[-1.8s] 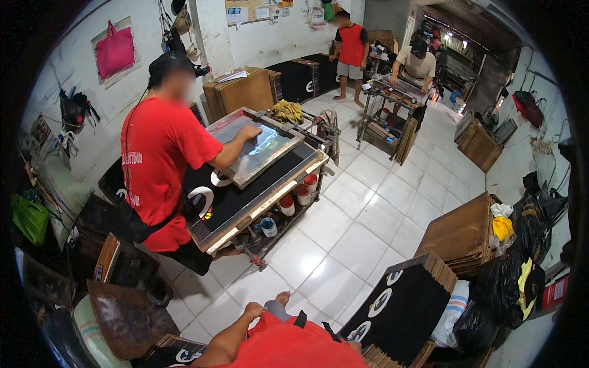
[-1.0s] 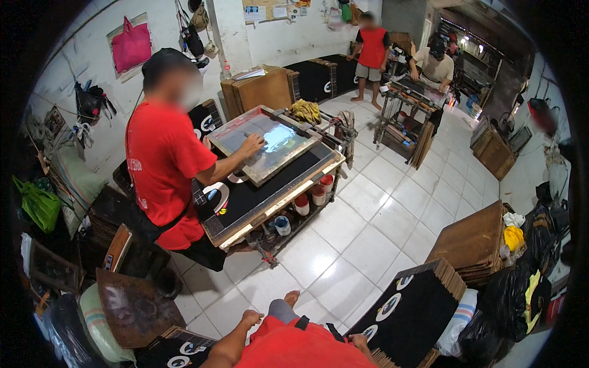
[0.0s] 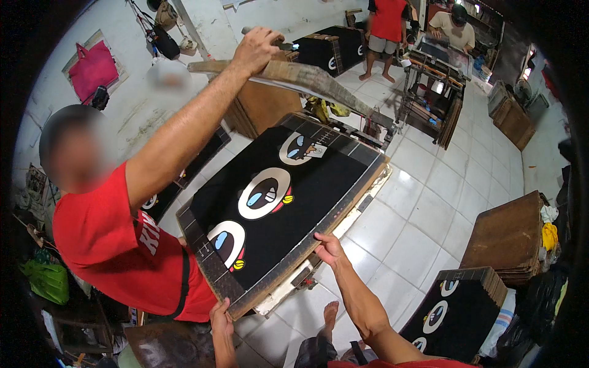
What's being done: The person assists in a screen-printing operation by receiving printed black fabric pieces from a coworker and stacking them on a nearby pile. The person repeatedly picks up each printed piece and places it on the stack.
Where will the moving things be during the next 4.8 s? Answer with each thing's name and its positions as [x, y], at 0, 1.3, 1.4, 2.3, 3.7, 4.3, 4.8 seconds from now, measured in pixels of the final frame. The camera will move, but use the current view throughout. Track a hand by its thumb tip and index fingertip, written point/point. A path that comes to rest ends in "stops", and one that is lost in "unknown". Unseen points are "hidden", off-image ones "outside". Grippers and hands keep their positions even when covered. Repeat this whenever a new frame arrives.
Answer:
board with black cat-print fabric: [267, 195] [270, 149] [265, 148] [217, 207] [232, 229] [287, 277] [325, 287]
left hand: [226, 299]/[229, 296] [179, 44]/[190, 55] [168, 40]/[176, 51] [161, 184]/[161, 150] [184, 226]/[190, 190] [54, 158]/[46, 149] [252, 246]/[276, 238]
right hand: [317, 231]/[316, 227] [213, 296]/[222, 286] [218, 295]/[228, 286] [203, 282]/[233, 280] [190, 244]/[200, 252] [280, 291]/[289, 296] [323, 306]/[328, 309]

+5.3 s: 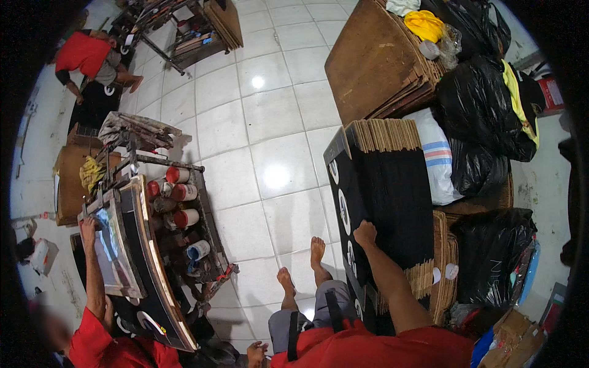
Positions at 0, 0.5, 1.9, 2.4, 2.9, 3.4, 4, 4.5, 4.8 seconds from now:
board with black cat-print fabric: [345, 213] [346, 207] [348, 198] stops
board with black cat-print fabric: [143, 276] [143, 276] [143, 276] [143, 276] [143, 276] [143, 276] [129, 273] [139, 279] [135, 289]
left hand: [266, 344]/[262, 342] [263, 331]/[259, 328] [234, 321]/[233, 319] [270, 335]/[269, 333] [276, 352]/[276, 351] [213, 336]/[213, 335] [186, 362]/[188, 363] outside [117, 360]/[116, 357]
right hand: [359, 230]/[362, 227] [364, 222]/[366, 220] [345, 331]/[348, 327] [351, 318]/[354, 314] [366, 323]/[368, 322] [345, 301]/[345, 301] [160, 296]/[160, 294] [172, 338]/[166, 326] outside

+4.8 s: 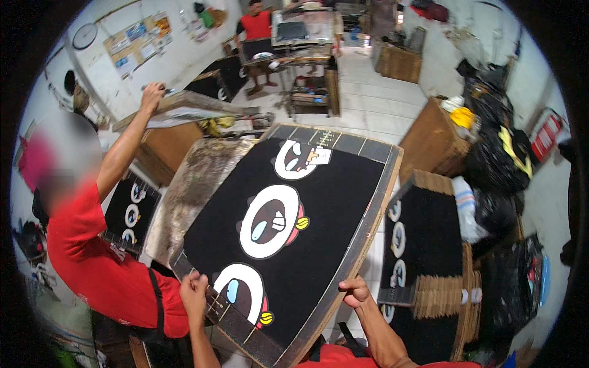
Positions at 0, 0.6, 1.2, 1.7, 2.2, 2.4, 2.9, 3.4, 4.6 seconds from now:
board with black cat-print fabric: [274, 224] [263, 197] [189, 269] [187, 288] [201, 302] [199, 310] [204, 327] [232, 335] [296, 345]
left hand: [203, 278]/[200, 276] [124, 77]/[134, 69] [42, 210]/[64, 166] [107, 317]/[81, 281] [121, 326]/[101, 284] [129, 336]/[107, 293] [157, 354]/[135, 320] [206, 359]/[212, 344] [188, 319]/[187, 318]
right hand: [340, 284]/[340, 272] outside/[238, 362] [178, 353]/[187, 343] outside [194, 366]/[195, 363] outside unknown

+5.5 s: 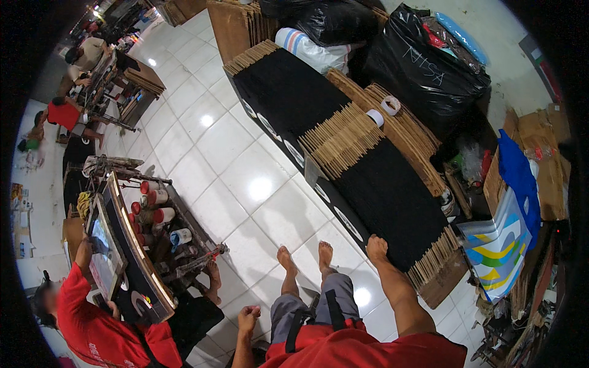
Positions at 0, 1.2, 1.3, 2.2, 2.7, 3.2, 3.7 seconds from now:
board with black cat-print fabric: [347, 222] [338, 237] [338, 237] [338, 237] hidden hidden hidden
left hand: [258, 308]/[257, 310] [273, 310]/[275, 313] [273, 305]/[277, 307] [236, 260]/[239, 264] [256, 259]/[262, 267] [239, 256]/[245, 262] [213, 266]/[219, 270]
right hand: [372, 244]/[374, 241] [415, 84]/[400, 61] unknown

